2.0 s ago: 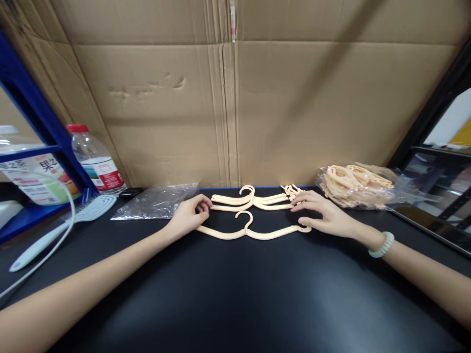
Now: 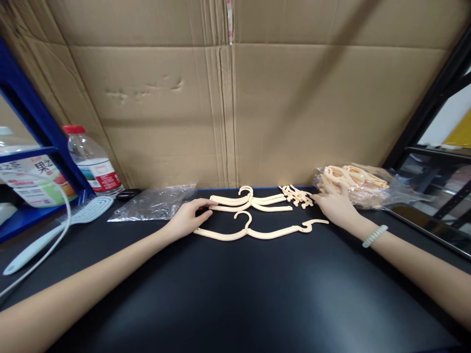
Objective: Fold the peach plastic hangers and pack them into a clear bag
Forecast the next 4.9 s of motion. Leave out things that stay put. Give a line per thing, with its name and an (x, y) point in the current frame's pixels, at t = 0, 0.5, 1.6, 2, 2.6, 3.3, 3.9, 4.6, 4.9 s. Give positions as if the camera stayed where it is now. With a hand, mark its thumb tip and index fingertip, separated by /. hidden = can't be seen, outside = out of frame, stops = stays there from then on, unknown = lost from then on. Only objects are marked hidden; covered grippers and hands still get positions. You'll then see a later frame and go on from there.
peach plastic hanger: (249, 204) (250, 204) (247, 189) (245, 189) (248, 192) (250, 196) (251, 197) (251, 196) (250, 191)
peach hanger end piece: (312, 195) (313, 188) (301, 182) (322, 188) (313, 189) (309, 195) (306, 196) (314, 191) (317, 191)
left hand: (212, 211)/(218, 206) (213, 211)/(219, 207) (211, 201)/(207, 202) (211, 204)/(203, 206) (214, 207)/(204, 208) stops
right hand: (320, 198)/(312, 202) (318, 188)/(313, 191) (314, 186)/(311, 185) (302, 197)/(303, 196) (299, 200)/(300, 202) (295, 201)/(298, 206) (294, 206)/(300, 209) (295, 204)/(300, 206) (297, 202)/(301, 203)

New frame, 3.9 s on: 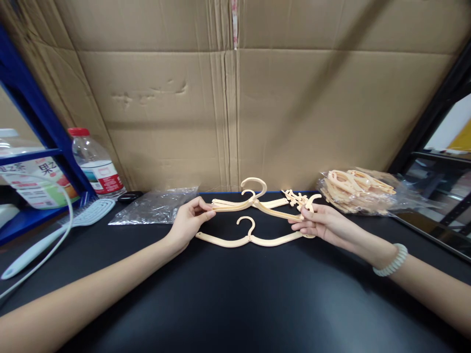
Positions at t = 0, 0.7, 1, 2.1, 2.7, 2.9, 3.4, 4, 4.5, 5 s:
peach plastic hanger: (255, 202) (254, 200) (254, 196) (249, 230) (249, 237) (250, 236) (251, 228) stops
peach hanger end piece: (311, 201) (319, 197) (323, 197) (319, 218) (316, 233) (314, 232) (312, 226) (315, 222) stops
left hand: (217, 213)/(208, 212) (218, 213)/(209, 214) (219, 213)/(210, 214) (208, 237)/(201, 243) (208, 243)/(206, 250) (212, 243)/(207, 251) (213, 238)/(214, 238) (206, 216)/(209, 223) (208, 226)/(213, 230) (208, 230)/(216, 234)
right hand: (298, 211)/(305, 214) (300, 210)/(305, 212) (302, 208)/(306, 209) (319, 214)/(314, 212) (318, 240)/(317, 235) (317, 237)/(317, 233) (313, 229)/(314, 228) (308, 212)/(305, 213) (292, 244)/(281, 231) (292, 237)/(283, 232)

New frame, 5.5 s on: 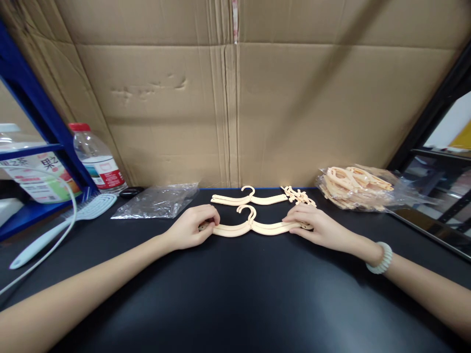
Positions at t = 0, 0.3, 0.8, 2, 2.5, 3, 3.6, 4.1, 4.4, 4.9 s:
peach hanger end piece: hidden hidden hidden hidden hidden (308, 193) (311, 175) (302, 202) (304, 189) (315, 191)
left hand: (211, 223)/(216, 229) (211, 223)/(216, 228) (209, 213)/(214, 220) (217, 206)/(223, 203) (225, 204)/(229, 201) (233, 199)/(232, 202) (224, 210)/(230, 206) (222, 212)/(227, 210) stops
right hand: (290, 229)/(283, 225) (290, 229)/(283, 225) (294, 218)/(288, 217) (311, 194)/(304, 192) (303, 200)/(299, 202) (307, 195)/(305, 200) (325, 181)/(327, 176) (304, 203)/(300, 199) (304, 202)/(305, 202) (298, 206)/(301, 205)

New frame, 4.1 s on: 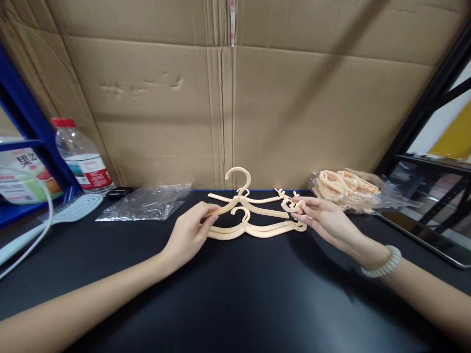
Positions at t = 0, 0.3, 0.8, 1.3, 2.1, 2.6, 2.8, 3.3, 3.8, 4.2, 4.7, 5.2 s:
peach plastic hanger: (240, 199) (239, 199) (241, 201) (241, 203) (238, 202) (239, 204) (241, 205) (244, 208) (240, 198) (235, 190) (242, 226) (244, 223)
peach hanger end piece: (296, 205) (298, 192) (308, 194) (298, 197) (305, 195) (298, 198) (297, 199) (305, 198) (309, 198) (314, 193) (304, 224) (305, 223)
left hand: (216, 215)/(221, 212) (215, 214)/(220, 212) (215, 215)/(220, 214) (215, 216)/(220, 215) (214, 215)/(220, 213) (215, 216)/(221, 215) (215, 217)/(221, 216) (216, 219)/(223, 219) (216, 218)/(222, 216) (208, 208)/(210, 209) (209, 238)/(204, 245) (214, 236)/(208, 245)
right hand: (298, 206)/(294, 201) (297, 204)/(299, 205) (292, 209)/(295, 208) (292, 210)/(291, 212) (295, 206)/(293, 207) (292, 211)/(292, 215) (291, 214)/(293, 217) (291, 213)/(298, 216) (292, 212)/(298, 215) (311, 192)/(304, 191) (307, 230)/(304, 227) (305, 228)/(306, 227)

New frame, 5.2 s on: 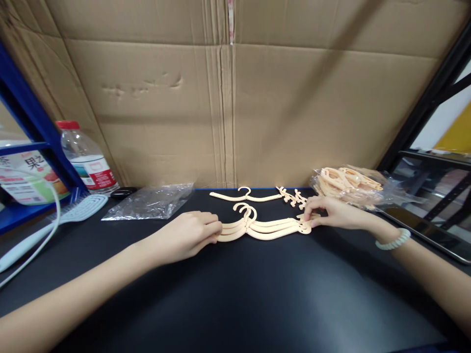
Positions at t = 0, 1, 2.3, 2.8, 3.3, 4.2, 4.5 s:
left hand: (216, 234)/(211, 242) (220, 233)/(221, 238) (206, 215)/(212, 224) (207, 217)/(212, 224) (209, 218)/(214, 219) (220, 200)/(228, 195) (228, 200)/(234, 196)
right hand: (306, 225)/(307, 224) (302, 215)/(301, 218) (305, 196)/(304, 199) (305, 197)/(304, 200) (302, 199)/(300, 202) (307, 201)/(303, 201) (307, 202)/(303, 199)

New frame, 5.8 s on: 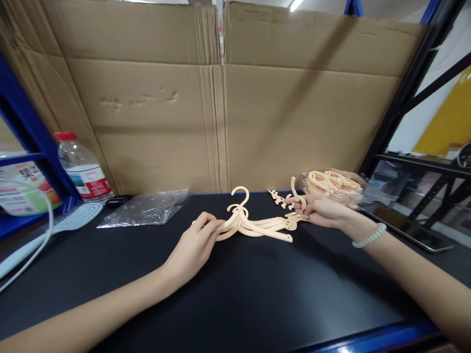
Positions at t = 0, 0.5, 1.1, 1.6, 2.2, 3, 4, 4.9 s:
peach plastic hanger: (240, 211) (236, 213) (236, 215) (235, 216) (236, 219) (233, 217) (227, 203) (240, 219)
peach hanger end piece: (294, 191) (279, 195) (284, 201) (290, 199) (284, 207) (291, 202) (292, 203) (298, 215)
left hand: (217, 231)/(227, 227) (216, 231)/(224, 227) (217, 230)/(224, 227) (216, 229)/(222, 227) (216, 229)/(223, 227) (217, 229)/(223, 228) (214, 225)/(220, 220) (219, 241)/(220, 247)
right hand: (303, 213)/(286, 203) (285, 204)/(275, 210) (286, 202)/(282, 219) (282, 219)/(287, 221) (282, 223)/(286, 224) (279, 221)/(287, 219) (295, 193)/(288, 196) (300, 220)/(296, 220)

